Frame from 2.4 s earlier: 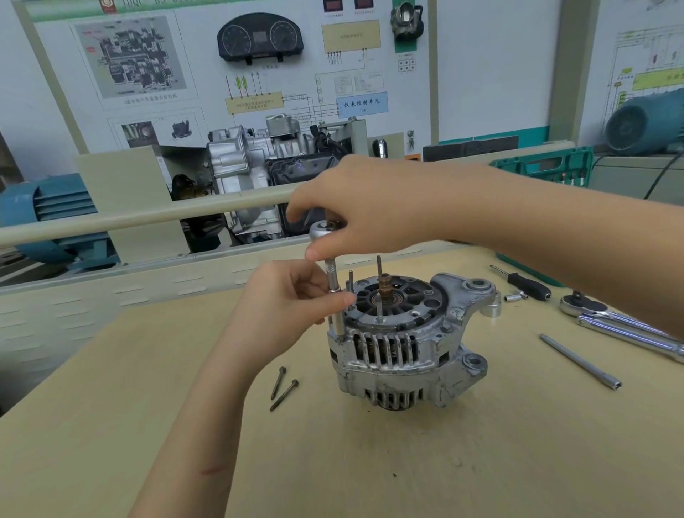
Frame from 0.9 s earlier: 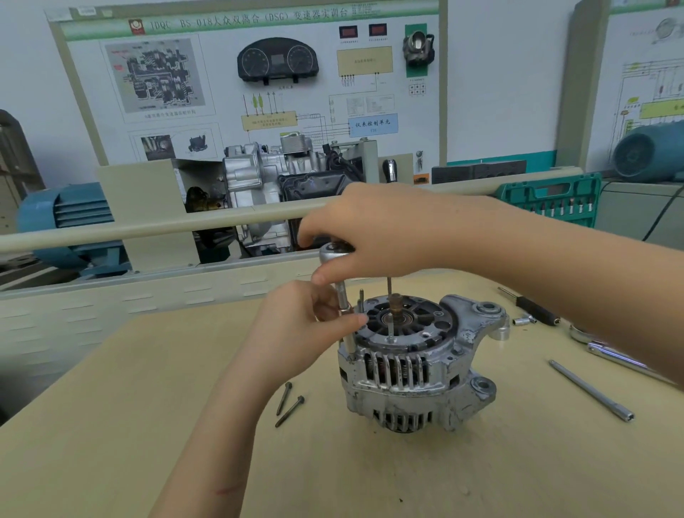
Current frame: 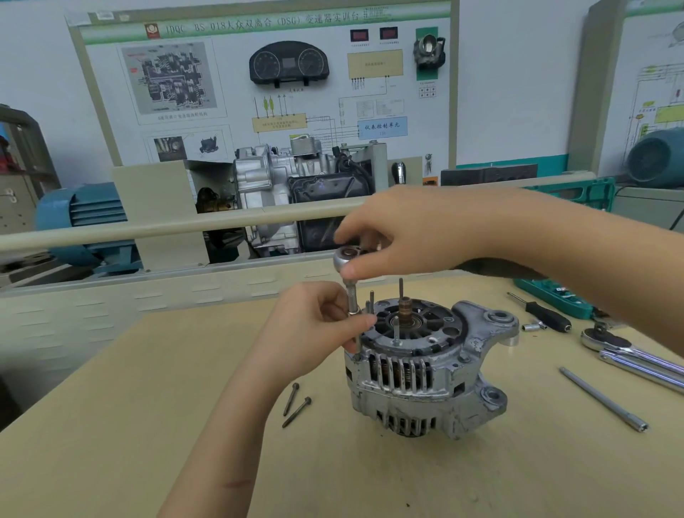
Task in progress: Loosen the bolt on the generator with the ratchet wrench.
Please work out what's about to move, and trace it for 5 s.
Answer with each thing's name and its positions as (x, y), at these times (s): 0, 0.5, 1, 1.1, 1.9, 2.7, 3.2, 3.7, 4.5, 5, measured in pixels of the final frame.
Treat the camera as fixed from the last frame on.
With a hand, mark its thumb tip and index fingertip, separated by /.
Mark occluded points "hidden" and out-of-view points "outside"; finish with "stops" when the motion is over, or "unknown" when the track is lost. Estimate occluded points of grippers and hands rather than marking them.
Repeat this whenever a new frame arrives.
ratchet wrench with green-grey handle and socket extension: (348, 257) (334, 257) (325, 256) (331, 252) (360, 251) (362, 252) (375, 251) (374, 252) stops
left hand: (373, 316)/(354, 325) (363, 308)/(348, 317) (358, 306)/(346, 315) (363, 304)/(336, 317) (380, 312)/(386, 306) (392, 314)/(366, 323) (403, 321)/(374, 325) (400, 318)/(387, 322) (398, 325)/(402, 312) (394, 319)/(385, 314)
right hand: (329, 268)/(326, 251) (314, 270)/(354, 261) (312, 263)/(333, 256) (312, 262)/(352, 253) (353, 262)/(372, 262) (340, 265)/(363, 257) (351, 273)/(380, 262) (349, 269)/(376, 260) (355, 274)/(373, 273) (353, 271)/(390, 259)

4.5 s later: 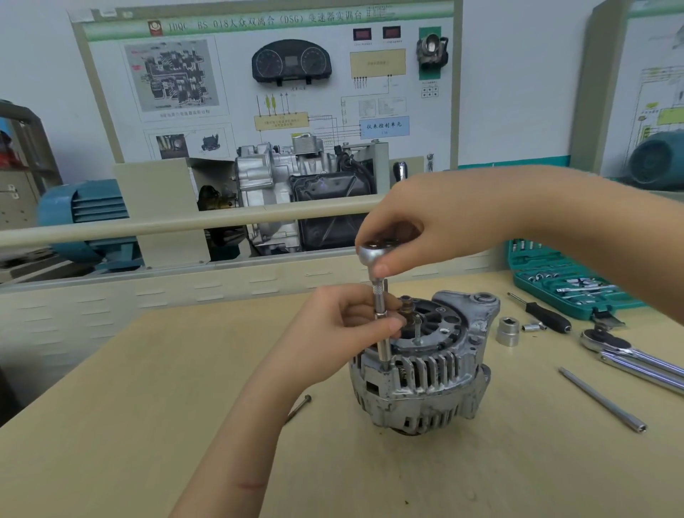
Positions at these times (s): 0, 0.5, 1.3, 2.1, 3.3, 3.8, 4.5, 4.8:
left hand: (399, 323)/(403, 310) (395, 317)/(386, 312) (380, 318)/(375, 313) (394, 316)/(387, 312) (384, 322)/(388, 315) (378, 323)/(397, 310) (387, 319)/(387, 318) (396, 317)/(368, 327)
right hand: (356, 271)/(375, 270) (355, 269)/(392, 258) (341, 265)/(364, 265) (350, 260)/(380, 263) (347, 264)/(378, 262) (345, 263)/(372, 261) (354, 258)/(360, 255) (350, 257)/(379, 255)

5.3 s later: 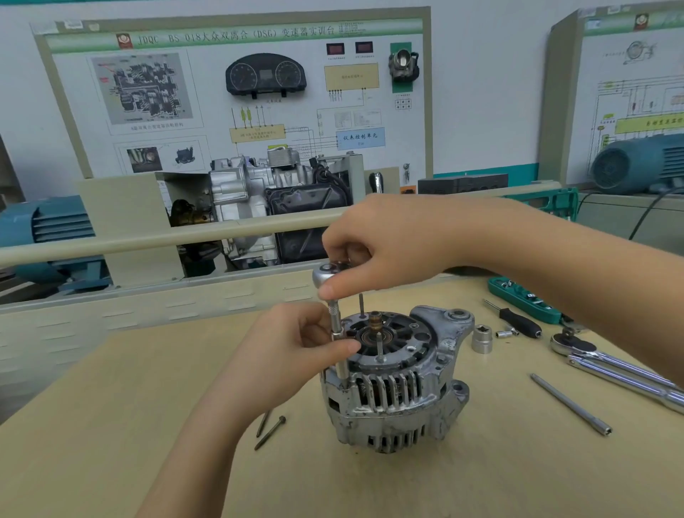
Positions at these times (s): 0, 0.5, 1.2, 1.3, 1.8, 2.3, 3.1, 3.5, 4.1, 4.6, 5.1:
ratchet wrench with green-grey handle and socket extension: (326, 276) (331, 272) (326, 271) (326, 270) (326, 268) (328, 268) (322, 268) (315, 269) (312, 266) (313, 266) (315, 270)
left hand: (362, 338)/(331, 348) (364, 340)/(334, 347) (363, 333)/(343, 351) (361, 335)/(361, 339) (356, 335)/(362, 331) (356, 333)/(356, 333) (352, 332)/(339, 338) (359, 331)/(328, 344) (345, 313)/(310, 359) (362, 315)/(321, 362) (353, 312)/(330, 364)
right hand: (307, 291)/(346, 274) (310, 284)/(357, 274) (312, 284)/(355, 270) (314, 282)/(355, 271) (312, 284)/(359, 268) (313, 284)/(352, 269) (301, 282)/(337, 272) (303, 283)/(339, 278) (292, 275)/(286, 258) (303, 276)/(286, 256) (330, 268)/(314, 291)

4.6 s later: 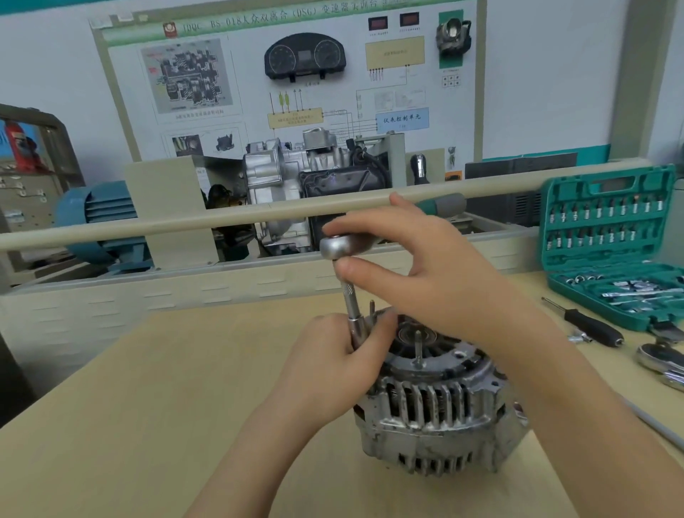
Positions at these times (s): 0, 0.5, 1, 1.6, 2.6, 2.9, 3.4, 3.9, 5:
ratchet wrench with green-grey handle and socket extension: (342, 246) (344, 250) (362, 240) (359, 243) (359, 244) (370, 243) (371, 242) (371, 242) (364, 242)
left hand: (401, 308)/(349, 363) (390, 305)/(359, 366) (391, 326)/(362, 370) (379, 328)/(369, 370) (381, 328)/(398, 312) (395, 330)/(396, 313) (394, 328)/(384, 313) (391, 328)/(390, 313) (400, 333)/(383, 322)
right hand: (328, 256)/(309, 232) (362, 244)/(341, 275) (371, 222)/(332, 247) (360, 246)/(350, 242) (367, 229)/(334, 248) (346, 246)/(357, 248) (350, 249)/(358, 250) (335, 247)/(356, 251) (351, 251)/(344, 250)

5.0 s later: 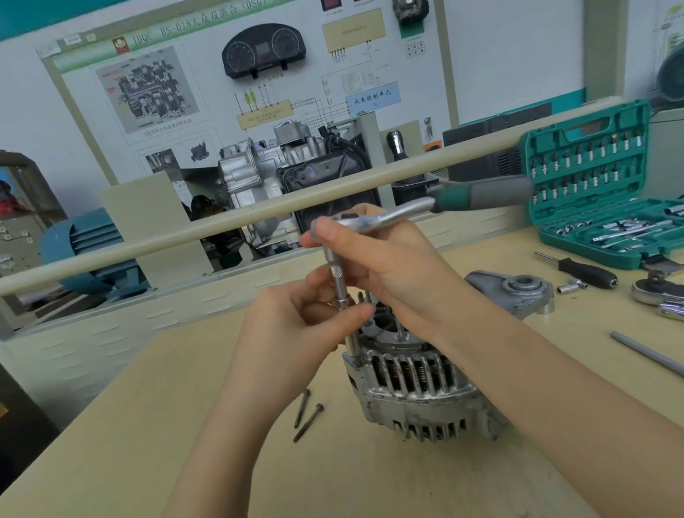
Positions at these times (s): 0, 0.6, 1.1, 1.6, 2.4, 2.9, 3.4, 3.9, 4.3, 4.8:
left hand: (387, 309)/(370, 301) (371, 307)/(354, 305) (362, 303)/(350, 309) (371, 300)/(369, 308) (366, 299)/(373, 295) (360, 297)/(361, 297) (366, 290)/(369, 287) (367, 297)/(365, 289) (372, 305)/(354, 301) (369, 352)/(359, 359)
right hand: (323, 236)/(319, 236) (330, 231)/(314, 233) (331, 221)/(302, 233) (338, 216)/(310, 235) (335, 217)/(303, 238) (332, 221)/(313, 234) (336, 221)/(310, 232) (331, 222)/(312, 239) (328, 230)/(319, 237) (325, 225)/(317, 238)

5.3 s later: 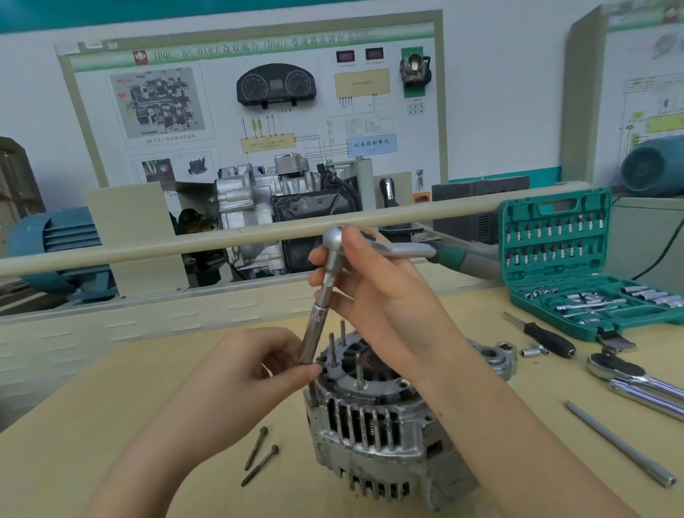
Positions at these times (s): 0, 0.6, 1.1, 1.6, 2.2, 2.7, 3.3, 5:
ratchet wrench with green-grey handle and socket extension: (338, 240) (364, 219) (478, 155) (478, 152) (471, 156) (458, 241) (436, 277) (430, 294)
silver generator (alternator): (385, 419) (385, 419) (385, 419) (385, 419) (385, 419) (385, 419) (385, 419) (418, 428)
long dark bolt: hidden (300, 349) (229, 447) (242, 461) (251, 468) (263, 459) stops
left hand: (323, 359)/(310, 375) (301, 347)/(297, 335) (256, 418)/(246, 424) (262, 431)/(253, 435) (271, 436)/(256, 439) (264, 334)/(258, 373) (382, 283)/(398, 292) (449, 294)/(456, 370)
right hand: (348, 239)/(324, 242) (370, 217)/(349, 224) (502, 130)/(476, 159) (495, 128)/(475, 161) (488, 132)/(460, 162) (445, 217)/(459, 249) (419, 259)/(429, 286) (390, 251)/(388, 257)

